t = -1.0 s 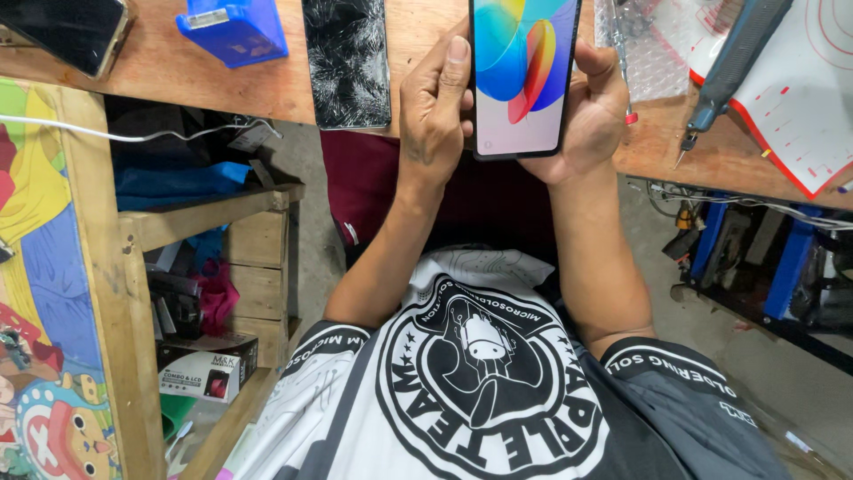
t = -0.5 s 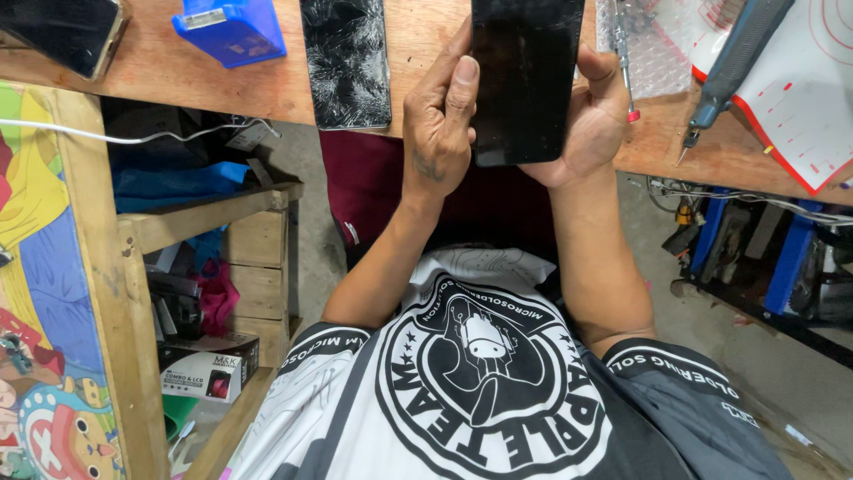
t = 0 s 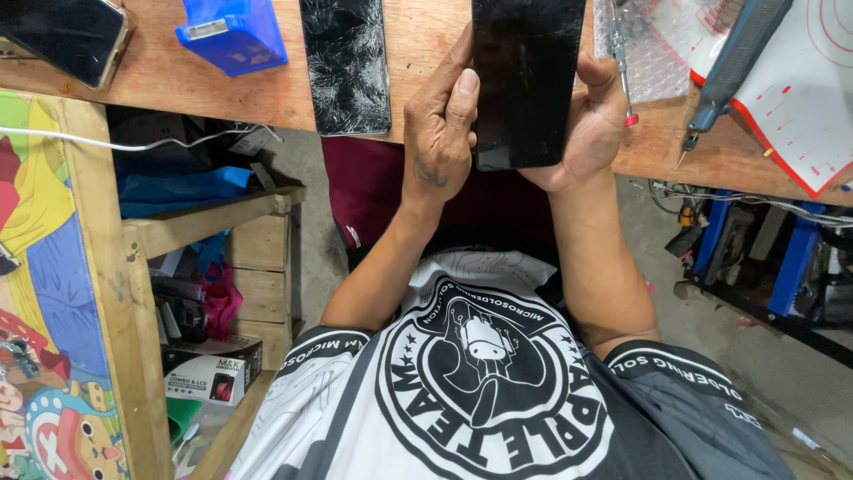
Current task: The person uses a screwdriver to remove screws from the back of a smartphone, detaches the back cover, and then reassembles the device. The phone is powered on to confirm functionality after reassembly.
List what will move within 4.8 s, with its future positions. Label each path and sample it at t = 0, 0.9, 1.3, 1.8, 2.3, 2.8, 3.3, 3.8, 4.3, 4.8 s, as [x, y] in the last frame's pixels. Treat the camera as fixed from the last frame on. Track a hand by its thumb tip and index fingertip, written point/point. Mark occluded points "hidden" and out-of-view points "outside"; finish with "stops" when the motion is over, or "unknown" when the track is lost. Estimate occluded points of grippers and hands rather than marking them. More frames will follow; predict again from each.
black smartphone with intact screen: [525, 75] [525, 73] [514, 73] [519, 64] [505, 48] [505, 36] [497, 33] [478, 24] [489, 35] [491, 39]
left hand: [466, 77]/[468, 23] [464, 77]/[470, 26] [461, 49]/[472, 18] [470, 56]/[482, 23] [456, 70]/[466, 33] [451, 43]/[463, 9] [458, 39]/[483, 21] [440, 43]/[461, 20] [441, 52]/[464, 16] [443, 53]/[460, 19]
right hand: [591, 57]/[530, 42] [590, 59]/[527, 43] [583, 56]/[512, 45] [582, 48]/[524, 35] [570, 53]/[522, 21] [564, 42]/[523, 17] [570, 35]/[517, 15] [507, 66]/[514, 19] [511, 79]/[548, 40] [511, 83]/[550, 46]

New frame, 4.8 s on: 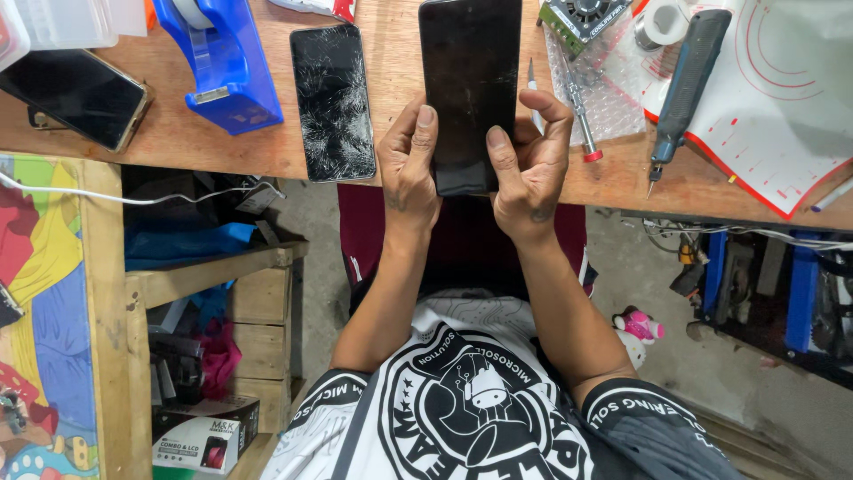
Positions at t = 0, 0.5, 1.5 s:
right hand: [490, 133]/[522, 99] [486, 130]/[515, 65] [499, 147]/[529, 91]

